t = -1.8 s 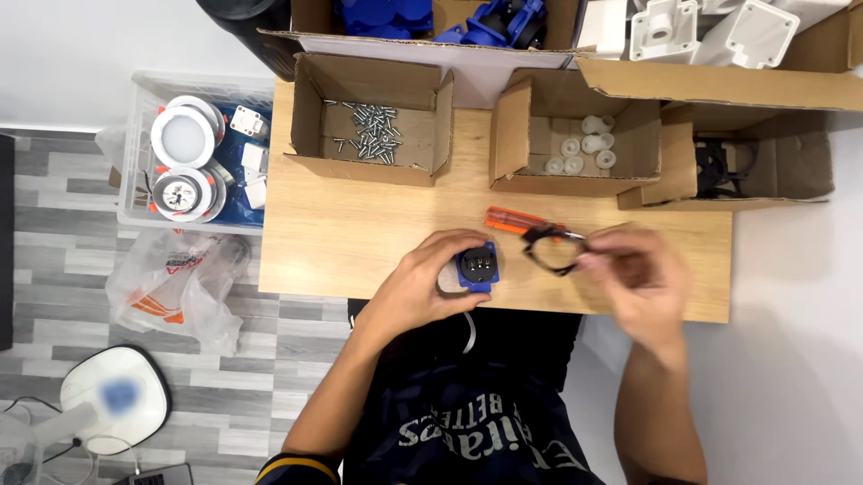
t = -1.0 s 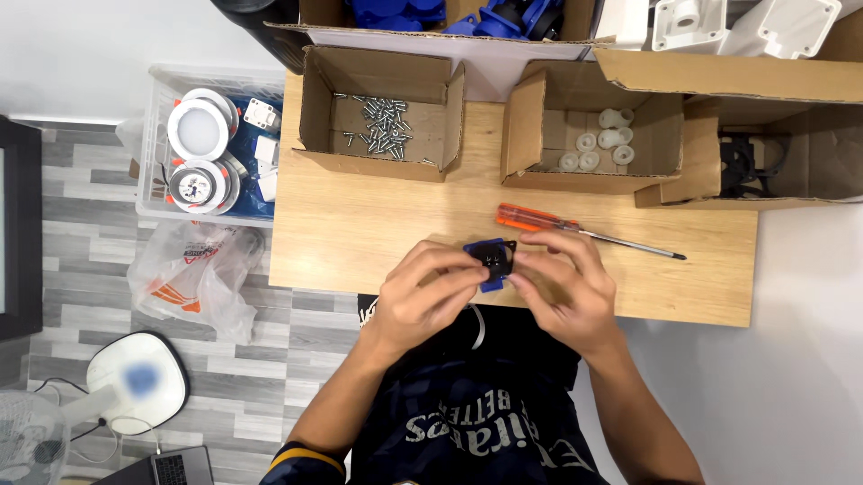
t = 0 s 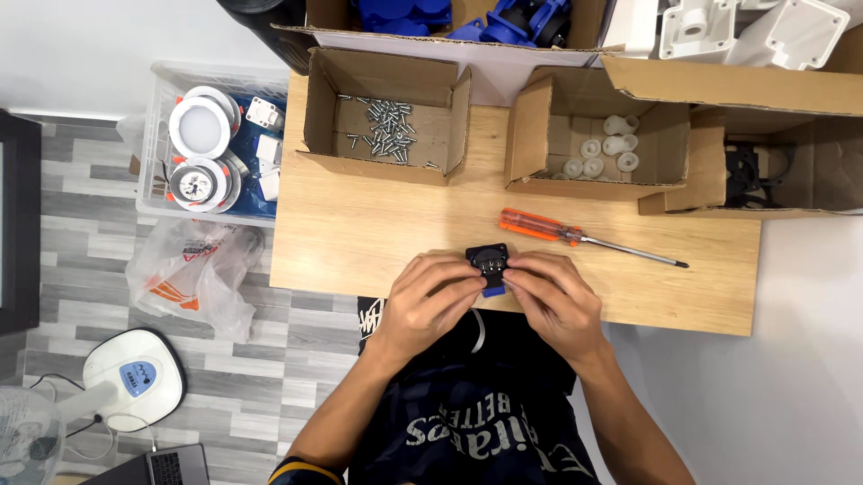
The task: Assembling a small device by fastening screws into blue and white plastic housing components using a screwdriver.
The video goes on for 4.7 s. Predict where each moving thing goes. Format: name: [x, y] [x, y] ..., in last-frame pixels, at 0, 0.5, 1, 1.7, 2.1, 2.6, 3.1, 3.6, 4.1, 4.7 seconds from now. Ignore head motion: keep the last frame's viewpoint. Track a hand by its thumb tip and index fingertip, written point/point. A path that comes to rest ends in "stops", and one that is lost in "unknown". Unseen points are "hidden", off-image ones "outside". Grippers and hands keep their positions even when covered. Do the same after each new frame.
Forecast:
blue socket with black core: [488, 268] [490, 267] [489, 267] [489, 269] [493, 269] [491, 273] [496, 271] [502, 270] [505, 282] [499, 272]
black rubber gasket: [488, 264] [490, 263] [490, 265] [492, 265] [492, 266] [490, 273] [496, 272] [501, 274] [503, 286] [496, 275]
left hand: [482, 279]/[486, 284] [482, 278]/[487, 283] [499, 295]/[479, 240] [494, 295]/[490, 262] [485, 285]/[484, 282] [478, 288]/[476, 289] [493, 300]/[485, 283] [499, 292]/[499, 248] [488, 278]/[499, 273] [512, 295]/[508, 237]
right hand: [509, 275]/[502, 273] [509, 276]/[503, 274] [511, 274]/[506, 271] [510, 274]/[503, 270] [509, 273]/[502, 269] [511, 281]/[504, 285] [522, 290]/[512, 286] [519, 262]/[512, 256] [517, 273]/[517, 261] [522, 269]/[519, 245]

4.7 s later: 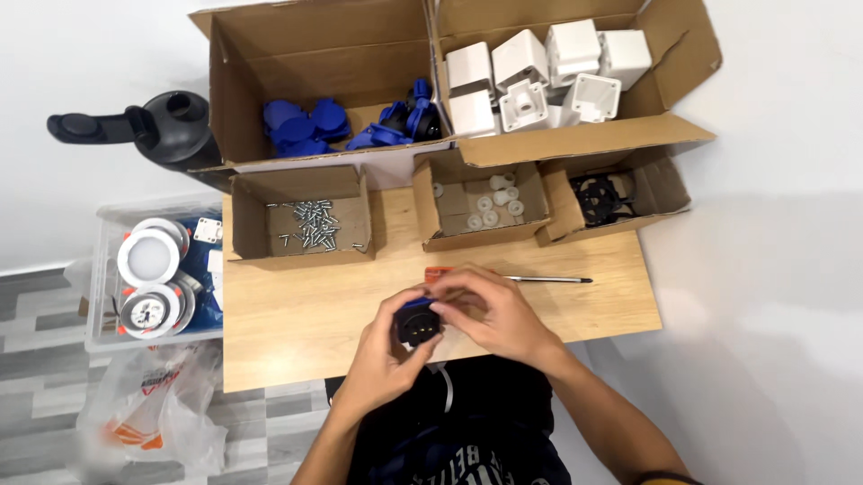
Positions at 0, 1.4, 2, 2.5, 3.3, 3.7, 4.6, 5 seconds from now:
blue socket with black core: [418, 321] [385, 303] [386, 308] [415, 316] [429, 317] [429, 317] [424, 316] [419, 318]
black rubber gasket: [418, 325] [385, 303] [388, 308] hidden hidden hidden hidden hidden
white plastic housing: hidden [517, 241] [442, 313] [438, 311] [432, 317] [429, 319] [427, 312] [415, 325]
left hand: [438, 339]/[422, 290] [403, 331]/[381, 278] [408, 336]/[371, 282] [438, 344]/[405, 291] [434, 341]/[431, 291] [438, 344]/[430, 294] [445, 345]/[429, 305] [449, 348]/[407, 305]
right hand: [437, 314]/[428, 294] [533, 269]/[561, 210] [432, 332]/[446, 296] [420, 344]/[440, 276] [426, 345]/[440, 286] [428, 340]/[443, 290] [476, 209]/[472, 208] [483, 222]/[477, 205]

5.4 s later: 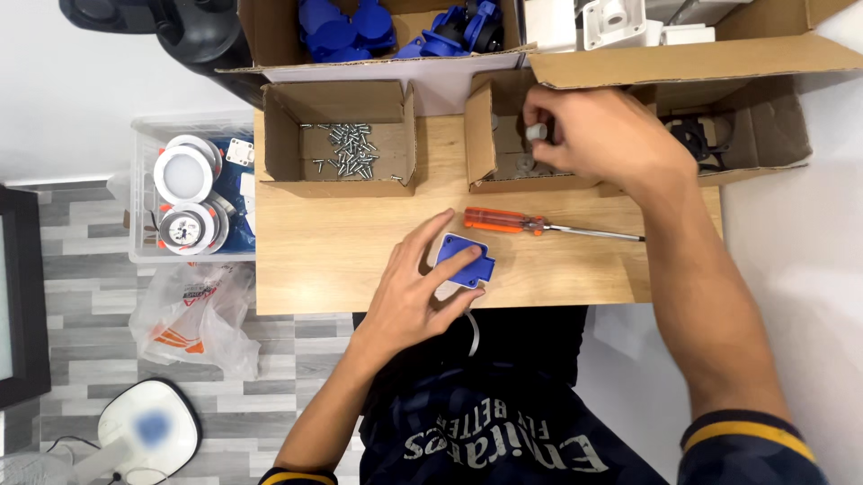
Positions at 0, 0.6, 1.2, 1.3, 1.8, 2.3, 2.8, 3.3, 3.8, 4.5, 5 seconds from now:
blue socket with black core: [464, 261] [467, 259] [460, 257] [460, 257] [457, 261] [456, 275] [455, 280] [456, 277] [456, 299] [451, 294] [462, 290]
small white threaded cap: [537, 132] [573, 236] [507, 256] [501, 258] [495, 260] [494, 265] [495, 273] [492, 276] [494, 281] [487, 286] [498, 279]
left hand: [480, 288]/[477, 250] [487, 283]/[482, 244] [483, 283]/[466, 238] [482, 283]/[465, 238] [480, 288]/[462, 244] [483, 294]/[465, 267] [483, 295]/[467, 275] [477, 303]/[460, 262] [473, 300]/[469, 299] [482, 318]/[457, 279] [487, 305]/[470, 279]
right hand: [549, 149]/[544, 132] [562, 243]/[578, 234] [508, 265]/[502, 248] [503, 268]/[499, 248] [497, 267]/[491, 251] [494, 269]/[492, 254] [496, 277]/[492, 256] [496, 279]/[488, 280] [496, 288]/[496, 270] [485, 295]/[490, 278] [496, 274]/[491, 262]

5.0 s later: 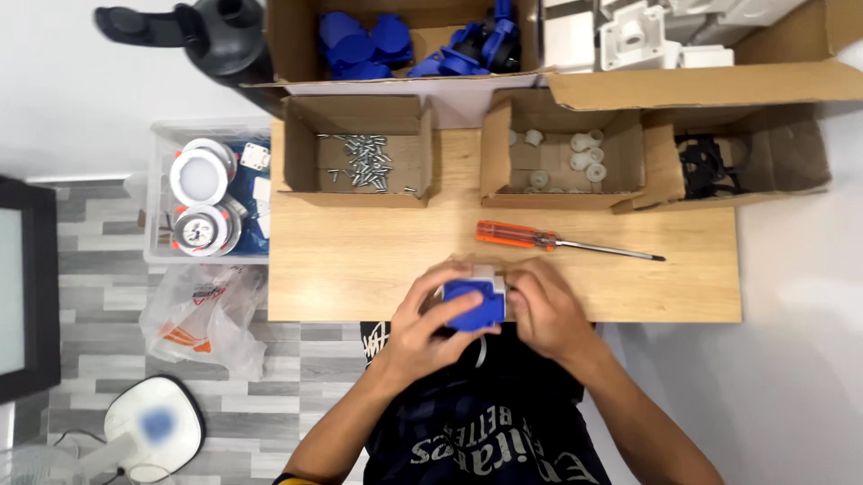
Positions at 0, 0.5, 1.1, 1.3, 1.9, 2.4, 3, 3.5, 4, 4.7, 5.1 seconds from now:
blue socket with black core: [473, 306] [473, 289] [481, 287] stops
orange-handled screwdriver: [554, 241] [555, 244] [505, 184] [428, 151] [412, 151] [543, 166] [566, 236] [571, 241] [577, 242] [569, 253] [569, 259]
small silver screw: hidden hidden hidden hidden [357, 169] [382, 167] [416, 246] [412, 247] [421, 251] [423, 254] [425, 268]
left hand: [497, 322]/[481, 296] [493, 310]/[483, 275] [504, 316]/[486, 278] [506, 311]/[488, 278] [502, 309]/[492, 275] [470, 305]/[446, 260] [415, 252]/[419, 235] [415, 256]/[409, 252] [421, 258]/[424, 249] [424, 263]/[425, 254] [429, 272]/[431, 267]
right hand: [507, 290]/[502, 278] [511, 246]/[506, 229] [553, 177]/[582, 137] [462, 164]/[492, 122] [428, 150]/[440, 114] [610, 177]/[706, 160] [630, 245]/[689, 224] [636, 249]/[699, 231] [640, 252]/[707, 232] [633, 272]/[697, 255] [635, 278]/[697, 254]

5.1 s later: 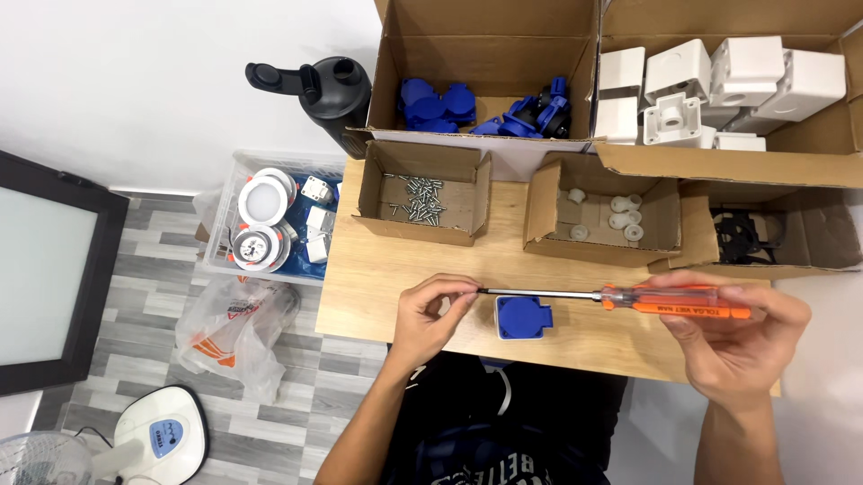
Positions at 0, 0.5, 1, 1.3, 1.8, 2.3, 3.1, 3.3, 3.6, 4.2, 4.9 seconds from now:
orange-handled screwdriver: [608, 296] [632, 292] [602, 278] [569, 276] [566, 279] [574, 282] [569, 282] [572, 284] [564, 279] [574, 288] [568, 293]
small silver screw: [475, 290] [507, 294] [535, 295] [533, 296] [535, 296] [537, 298] [538, 297] stops
left hand: [474, 297]/[477, 292] [509, 302]/[509, 289] [546, 347]/[538, 281] [549, 354]/[544, 291] [544, 346]/[540, 293] stops
right hand: [671, 317]/[730, 297] [718, 317]/[836, 252] [646, 284]/[704, 215] [589, 285]/[612, 223] [563, 280]/[592, 205] [548, 288]/[595, 228] [540, 278]/[576, 216] [532, 277]/[570, 221] [565, 282]/[566, 222] [534, 293]/[577, 219] [599, 315]/[569, 267]

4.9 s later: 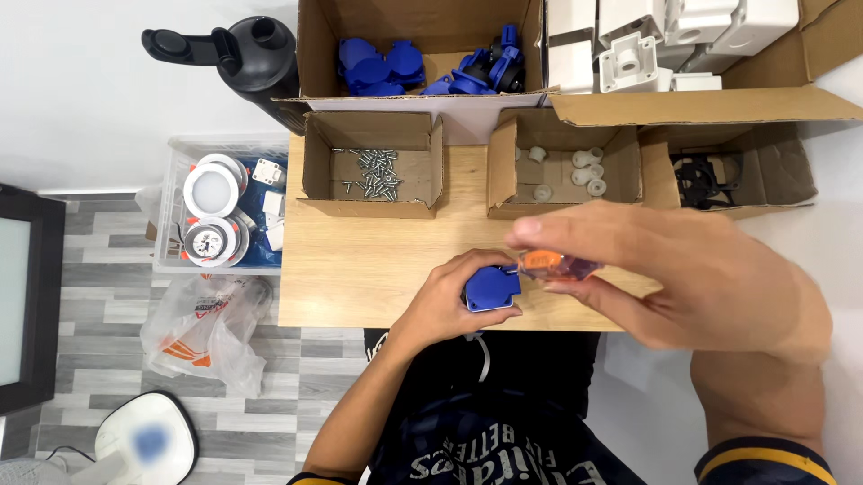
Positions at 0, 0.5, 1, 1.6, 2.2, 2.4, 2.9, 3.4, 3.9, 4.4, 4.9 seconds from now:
right hand: [565, 284]/[529, 236] [486, 264]/[526, 195] [535, 274]/[507, 209] [499, 264]/[534, 183] [538, 276]/[514, 211] [593, 280]/[525, 247] [496, 249]/[545, 210] [563, 281]/[523, 236] [515, 282]/[533, 230] [513, 301]/[541, 224] [573, 280]/[559, 247]

